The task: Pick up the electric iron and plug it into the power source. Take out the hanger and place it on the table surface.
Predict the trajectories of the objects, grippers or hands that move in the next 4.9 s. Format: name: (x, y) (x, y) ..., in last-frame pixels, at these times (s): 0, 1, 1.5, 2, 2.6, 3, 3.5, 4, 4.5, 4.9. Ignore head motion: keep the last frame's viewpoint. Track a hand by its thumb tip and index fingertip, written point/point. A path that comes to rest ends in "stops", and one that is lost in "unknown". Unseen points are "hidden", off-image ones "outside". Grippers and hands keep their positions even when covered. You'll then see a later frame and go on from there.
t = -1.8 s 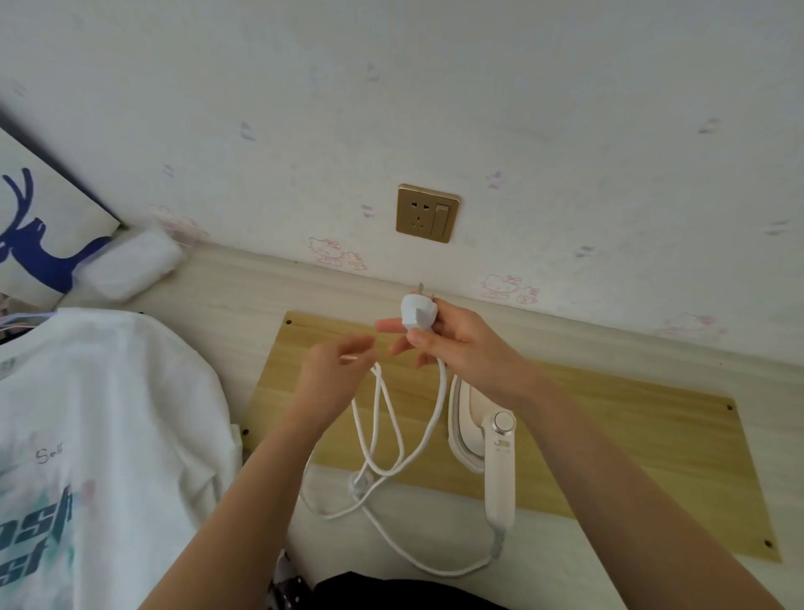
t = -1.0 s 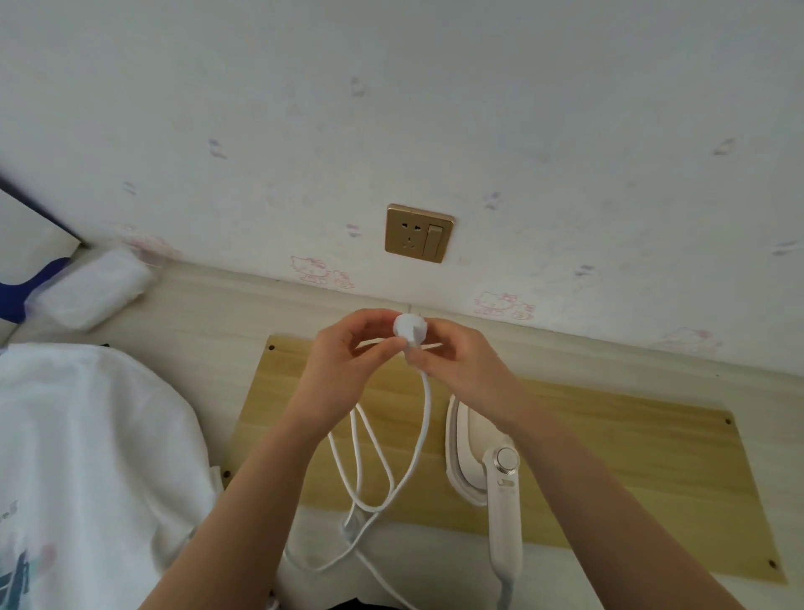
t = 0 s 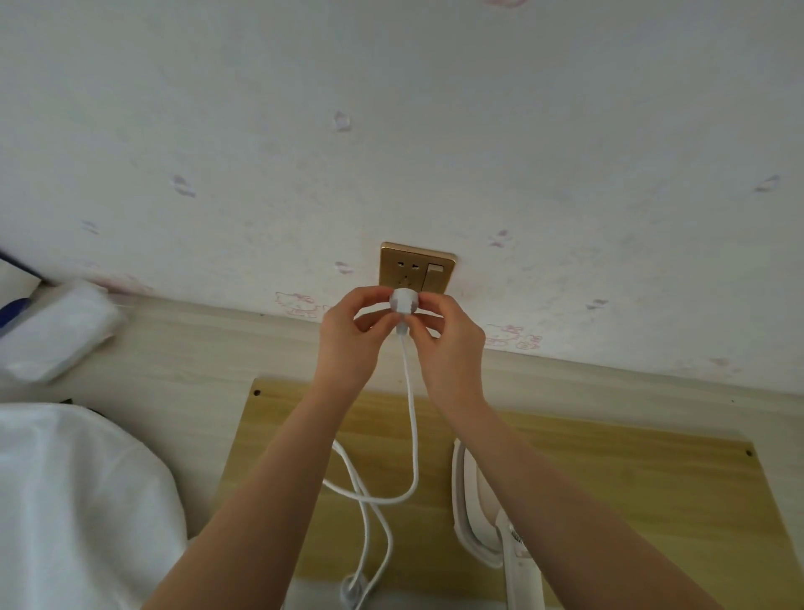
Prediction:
left hand: (399, 310)/(395, 289) (391, 299)/(392, 277) (387, 316)/(385, 292) (444, 447)/(449, 432) outside outside outside unknown
right hand: (405, 314)/(416, 292) (411, 296)/(415, 286) (422, 317)/(433, 294) (497, 486)/(506, 446) outside outside unknown

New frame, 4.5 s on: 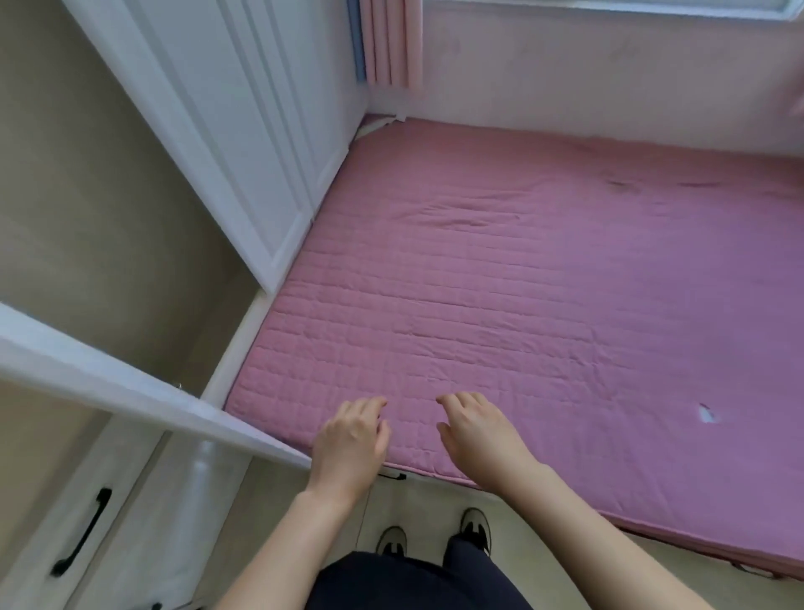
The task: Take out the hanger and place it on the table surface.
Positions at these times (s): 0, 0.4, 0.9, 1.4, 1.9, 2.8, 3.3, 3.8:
left hand: (383, 421)/(386, 402) (382, 391)/(377, 375) (322, 316)/(311, 302) (255, 272)/(245, 260) (86, 177)/(64, 164) outside outside outside
right hand: (442, 420)/(440, 399) (438, 369)/(432, 357) (364, 312)/(358, 301) (290, 266)/(278, 254) (170, 180)/(144, 169) outside outside outside

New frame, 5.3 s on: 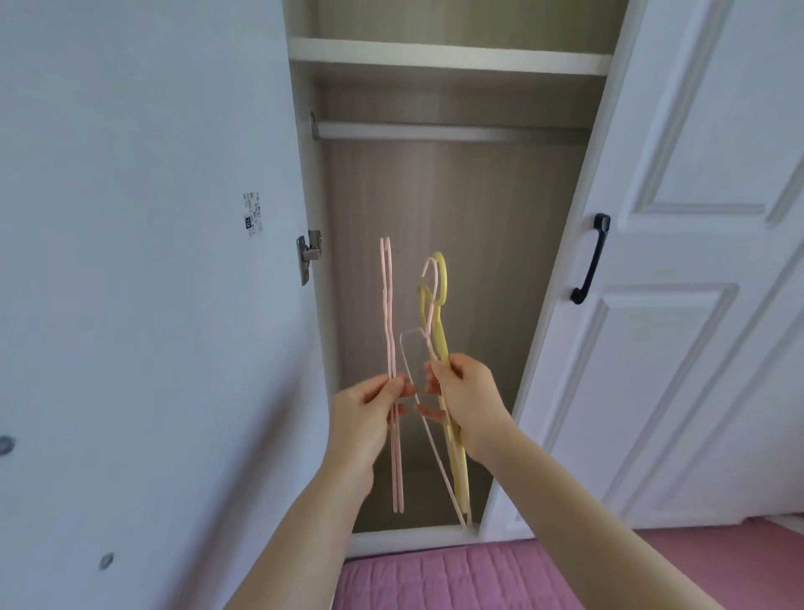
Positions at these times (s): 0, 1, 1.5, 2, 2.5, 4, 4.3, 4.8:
bunch of pink and yellow hangers: (422, 375) outside outside outside outside outside outside outside
white wardrobe door with black handle: (151, 289) (151, 289) (151, 289) (151, 289) (151, 289) (151, 289) (151, 289) (242, 387)
left hand: (401, 376)/(410, 375) outside outside outside outside outside (4, 566)/(22, 556) outside/(41, 498)
right hand: (431, 364)/(424, 367) outside outside outside outside outside outside outside

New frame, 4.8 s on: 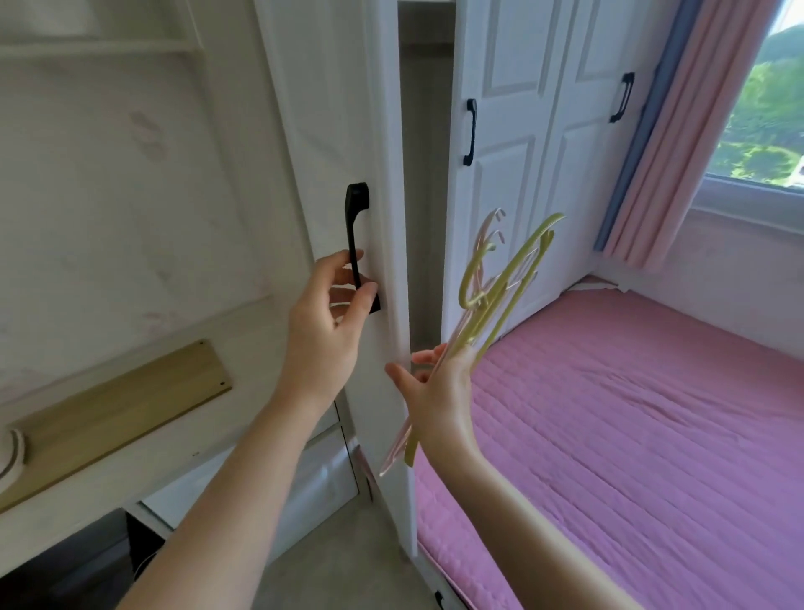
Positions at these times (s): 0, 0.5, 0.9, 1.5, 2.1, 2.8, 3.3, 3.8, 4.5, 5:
bunch of pink and yellow hangers: (467, 327) (490, 320) (542, 288) (563, 232) (526, 197) (482, 193) (476, 192) (474, 195) (475, 215) (427, 280)
white wardrobe door with black handle: (352, 239) (368, 229) (398, 200) (413, 168) (398, 153) (368, 150) (362, 151) (361, 149) (376, 153) (387, 175)
left hand: (370, 281)/(365, 257) (389, 272)/(392, 264) (458, 248)/(455, 239) (505, 206)/(487, 197) (466, 188)/(476, 153) (437, 173)/(452, 150) (436, 169)/(446, 146) (433, 170)/(443, 148) (399, 209)/(414, 187) (370, 312)/(369, 284)
right hand: (394, 361)/(433, 346) (419, 353)/(455, 342) (473, 319)/(507, 311) (509, 249)/(533, 248) (477, 209)/(498, 210) (444, 200)/(462, 200) (434, 203)/(454, 197) (431, 201)/(451, 199) (452, 220)/(459, 220) (411, 277)/(419, 290)

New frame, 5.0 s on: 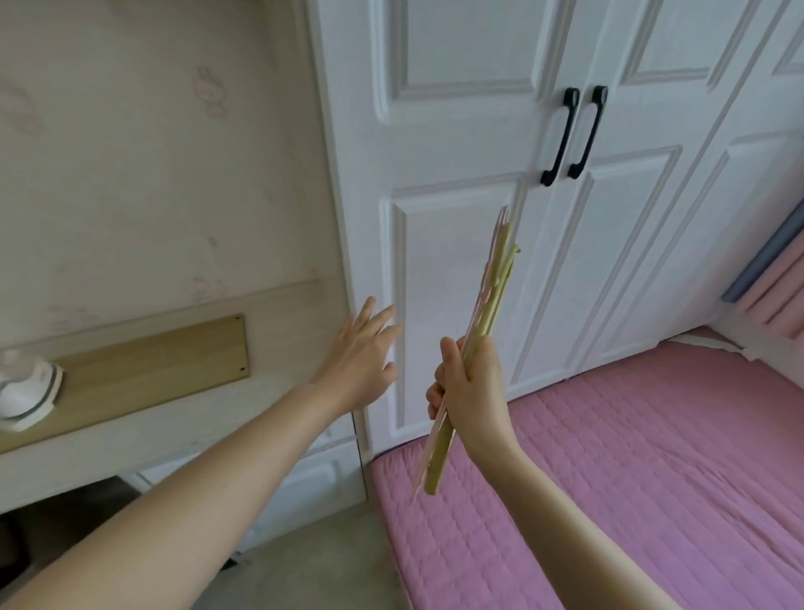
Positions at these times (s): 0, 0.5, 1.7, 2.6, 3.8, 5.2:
bunch of pink and yellow hangers: (471, 346) (264, 503) (201, 378) (218, 314) (276, 314) (278, 333)
left hand: (393, 356)/(402, 318) (245, 456)/(285, 466) (126, 368)/(130, 365) (190, 324)/(182, 308) (259, 301)/(261, 301) (208, 369)/(228, 353)
right hand: (449, 337)/(456, 357) (222, 500)/(215, 538) (235, 349)/(238, 396) (229, 288)/(226, 304) (270, 327)/(281, 332) (272, 366)/(272, 358)

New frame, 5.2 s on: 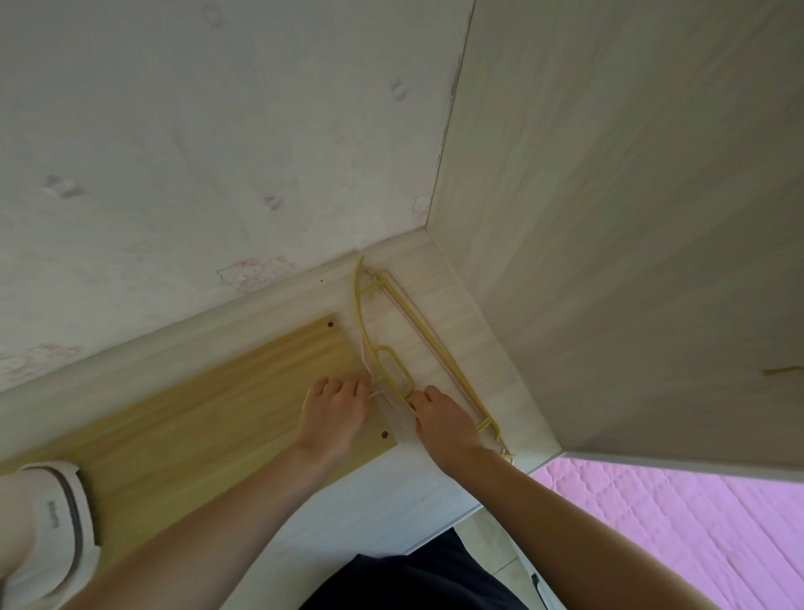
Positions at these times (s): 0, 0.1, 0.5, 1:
left hand: (328, 440)/(348, 407) (332, 432)/(352, 400) (358, 412)/(363, 384) (331, 449)/(346, 413)
right hand: (424, 420)/(414, 400) (426, 416)/(418, 397) (430, 423)/(426, 412) (436, 435)/(436, 416)

